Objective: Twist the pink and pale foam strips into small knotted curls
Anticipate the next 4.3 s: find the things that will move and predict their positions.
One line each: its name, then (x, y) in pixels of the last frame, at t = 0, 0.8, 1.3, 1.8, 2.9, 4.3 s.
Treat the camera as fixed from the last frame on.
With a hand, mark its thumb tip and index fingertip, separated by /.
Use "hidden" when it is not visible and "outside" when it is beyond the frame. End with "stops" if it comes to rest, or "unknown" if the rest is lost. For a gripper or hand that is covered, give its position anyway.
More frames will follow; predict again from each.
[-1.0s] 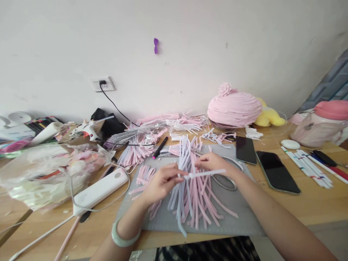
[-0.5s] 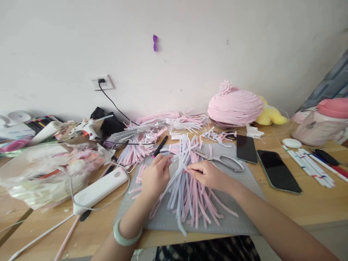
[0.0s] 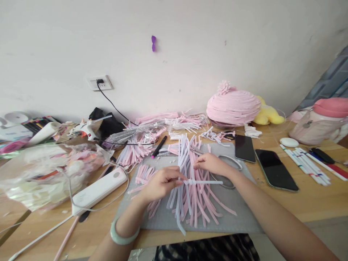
pale twisted foam strip: (197, 182) (183, 155) (197, 177) (188, 153) (182, 153) (181, 165)
left hand: (183, 180)/(188, 183) (167, 159)/(170, 159) (186, 187)/(188, 190) (178, 164)/(176, 159) (178, 164)/(168, 144) (170, 156)/(170, 154)
right hand: (193, 166)/(196, 170) (190, 165)/(193, 172) (202, 154)/(195, 155) (207, 141)/(206, 145) (198, 150)/(199, 154) (189, 160)/(188, 166)

